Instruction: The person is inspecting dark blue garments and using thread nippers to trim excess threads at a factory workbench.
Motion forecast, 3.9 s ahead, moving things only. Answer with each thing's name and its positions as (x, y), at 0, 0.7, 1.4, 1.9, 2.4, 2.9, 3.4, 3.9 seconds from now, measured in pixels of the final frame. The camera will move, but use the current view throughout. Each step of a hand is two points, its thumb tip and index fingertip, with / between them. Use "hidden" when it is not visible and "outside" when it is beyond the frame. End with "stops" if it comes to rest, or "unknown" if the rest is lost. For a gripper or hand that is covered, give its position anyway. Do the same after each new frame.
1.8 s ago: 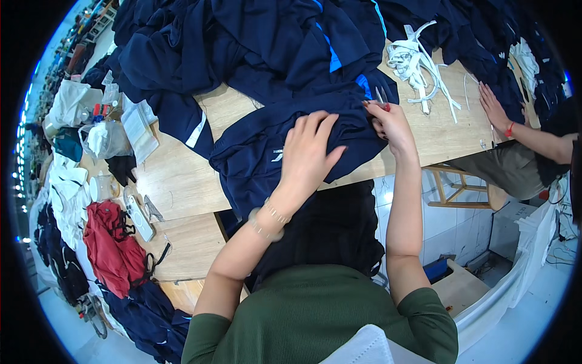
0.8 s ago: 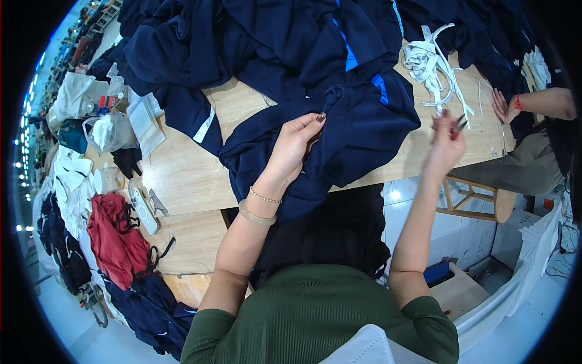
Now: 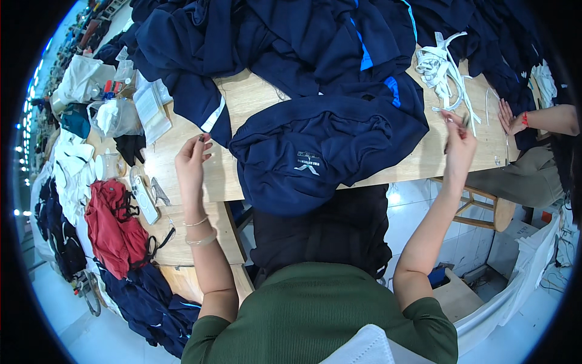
navy shorts with blue stripe: (323, 146) (323, 146) (300, 149) (290, 144) (284, 147) (285, 148) (297, 146) (285, 149)
red-handled thread nippers: (462, 126) (430, 136) (404, 108) hidden hidden hidden hidden (361, 151)
left hand: (199, 140)/(202, 135) (318, 121)/(324, 118) (237, 132)/(241, 134) (204, 113)/(205, 99) (189, 122)/(193, 108) (195, 137)/(173, 125) (222, 154)/(206, 145) (252, 176)/(244, 161)
right hand: (450, 117)/(446, 114) (411, 124)/(407, 121) (390, 106)/(382, 105) (431, 93)/(417, 87) (421, 84)/(414, 89) (418, 116)/(425, 119) (405, 141)/(410, 141) (359, 151)/(353, 122)

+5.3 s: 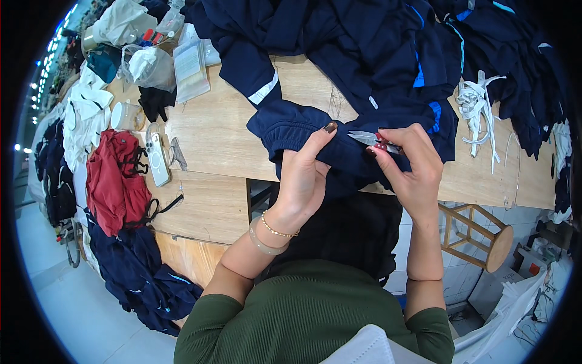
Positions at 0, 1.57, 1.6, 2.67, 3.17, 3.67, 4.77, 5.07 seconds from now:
navy shorts with blue stripe: (346, 150) (335, 136) (335, 133) (478, 57) (479, 91) (317, 137) (327, 137) (324, 134)
red-handled thread nippers: (376, 141) (415, 123) (418, 123) hidden hidden (441, 130) (431, 132) (455, 134)
left hand: (325, 129)/(336, 126) (372, 176)/(370, 138) (362, 181)/(367, 152) (304, 113)/(311, 103) (232, 64)/(241, 64) (192, 118)/(201, 114) (396, 135)/(403, 128) (392, 120)/(395, 122)
right hand: (373, 150)/(384, 138) (418, 111)/(402, 91) (422, 107)/(407, 90) unknown

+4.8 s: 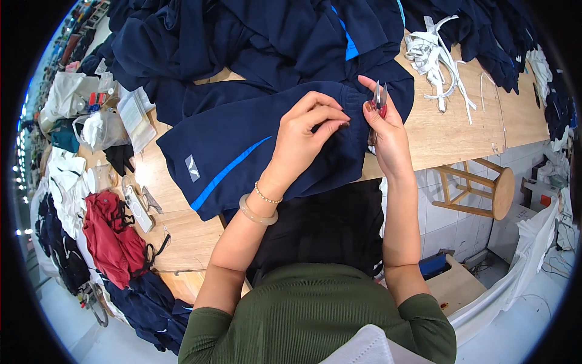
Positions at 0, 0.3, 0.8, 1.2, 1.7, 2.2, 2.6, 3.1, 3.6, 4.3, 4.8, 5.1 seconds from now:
navy shorts with blue stripe: (268, 146) (263, 145) (262, 147) (262, 147) (263, 146) (263, 146) (264, 142) (265, 141) (268, 140) (260, 136) (267, 136) (267, 136)
red-handled thread nippers: (379, 103) (408, 97) (361, 121) (359, 120) (415, 124) (355, 91) (354, 87) (296, 98) (289, 100) (319, 93) (312, 119) (300, 126)
left hand: (337, 121)/(342, 111) (329, 106)/(332, 107) (325, 102)/(330, 103) (323, 101)/(327, 102) (209, 173)/(214, 161) (269, 128)/(254, 101) (268, 113)/(267, 108) (259, 107)/(259, 105) (261, 107)/(261, 107) (294, 144)/(294, 136) (277, 132)/(279, 132) (277, 131)/(278, 131)
right hand: (365, 102)/(364, 81) (399, 104)/(406, 104) (358, 127)/(374, 123) (357, 125)/(370, 120) (394, 115)/(385, 115) (341, 93)/(327, 93) (336, 93)/(324, 93) (299, 102)/(301, 93) (290, 104)/(292, 96) (323, 92)/(313, 88) (316, 121)/(316, 109) (306, 129)/(307, 120)

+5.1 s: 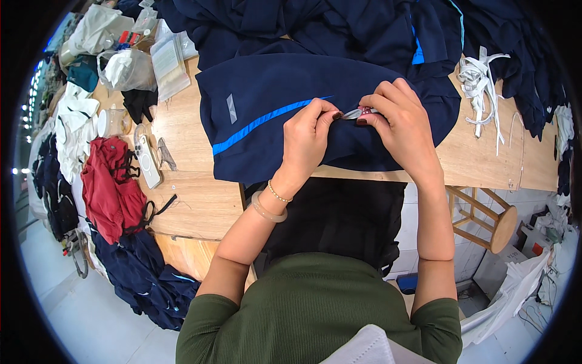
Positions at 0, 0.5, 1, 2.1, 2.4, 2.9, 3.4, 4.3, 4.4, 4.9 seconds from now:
navy shorts with blue stripe: (314, 114) (315, 114) (311, 116) (313, 122) (367, 112) (359, 110) (340, 109) (338, 102) stops
red-handled thread nippers: (360, 112) (356, 115) (459, 132) (344, 93) (504, 100) (473, 116) (385, 118) (405, 145) (410, 141) (388, 136)
left hand: (331, 110)/(332, 111) (329, 109)/(331, 110) (193, 143)/(205, 145) (281, 104)/(289, 89) (279, 117)/(272, 105) (281, 112)/(288, 96) (315, 142)/(323, 124) (320, 121)/(324, 123) (321, 121)/(325, 124) (322, 123)/(330, 130)
right hand: (365, 117)/(369, 108) (363, 116)/(367, 107) (445, 126)/(440, 128) (307, 94)/(311, 76) (477, 85)/(474, 86) (454, 115)/(453, 110) (388, 119)/(387, 102) (396, 150)/(400, 134) (396, 147)/(408, 133) (376, 143)/(400, 136)

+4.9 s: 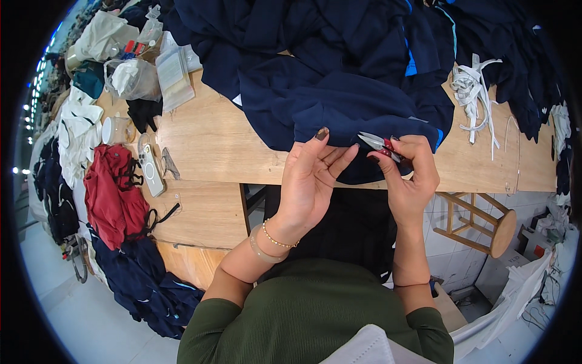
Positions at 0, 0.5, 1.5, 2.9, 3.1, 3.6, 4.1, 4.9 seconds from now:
navy shorts with blue stripe: (338, 114) (337, 112) (337, 109) (344, 122) (344, 125) (342, 125) stops
red-handled thread nippers: (382, 146) (386, 143) (386, 145) (393, 126) (386, 123) (389, 129) (383, 128) (381, 121)
left hand: (319, 135)/(327, 141) (313, 135)/(327, 139) (319, 136)/(335, 128) (337, 110)/(355, 114) (339, 112)/(357, 116) (335, 109)/(348, 116) (343, 111)/(347, 130) (327, 104)/(345, 108)
right hand: (371, 153)/(393, 145) (372, 151)/(394, 144) (372, 141)/(383, 124) (383, 128)/(398, 116) (378, 127)/(392, 115) (382, 135)/(395, 120) (380, 138)/(387, 117) (370, 133)/(388, 111)

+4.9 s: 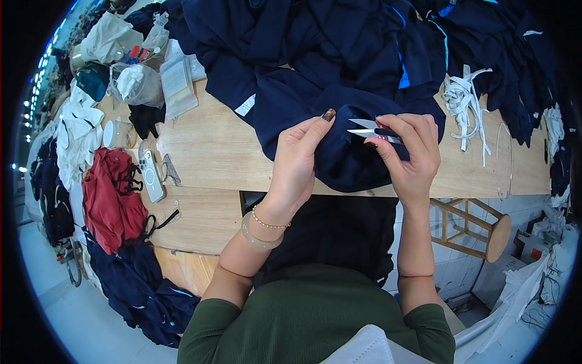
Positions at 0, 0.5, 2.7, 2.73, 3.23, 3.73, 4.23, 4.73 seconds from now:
navy shorts with blue stripe: (336, 135) (337, 135) (355, 80) (383, 80) (364, 111) (364, 111) (339, 121) (327, 126)
red-handled thread nippers: (376, 131) (382, 126) hidden (567, 129) hidden hidden hidden hidden
right hand: (366, 142)/(382, 122) (358, 135)/(371, 107) (537, 92)/(529, 68) (539, 95)/(533, 73) (509, 352)/(487, 359) (515, 340)/(504, 348) (406, 162)/(405, 156) (445, 123)/(446, 122)

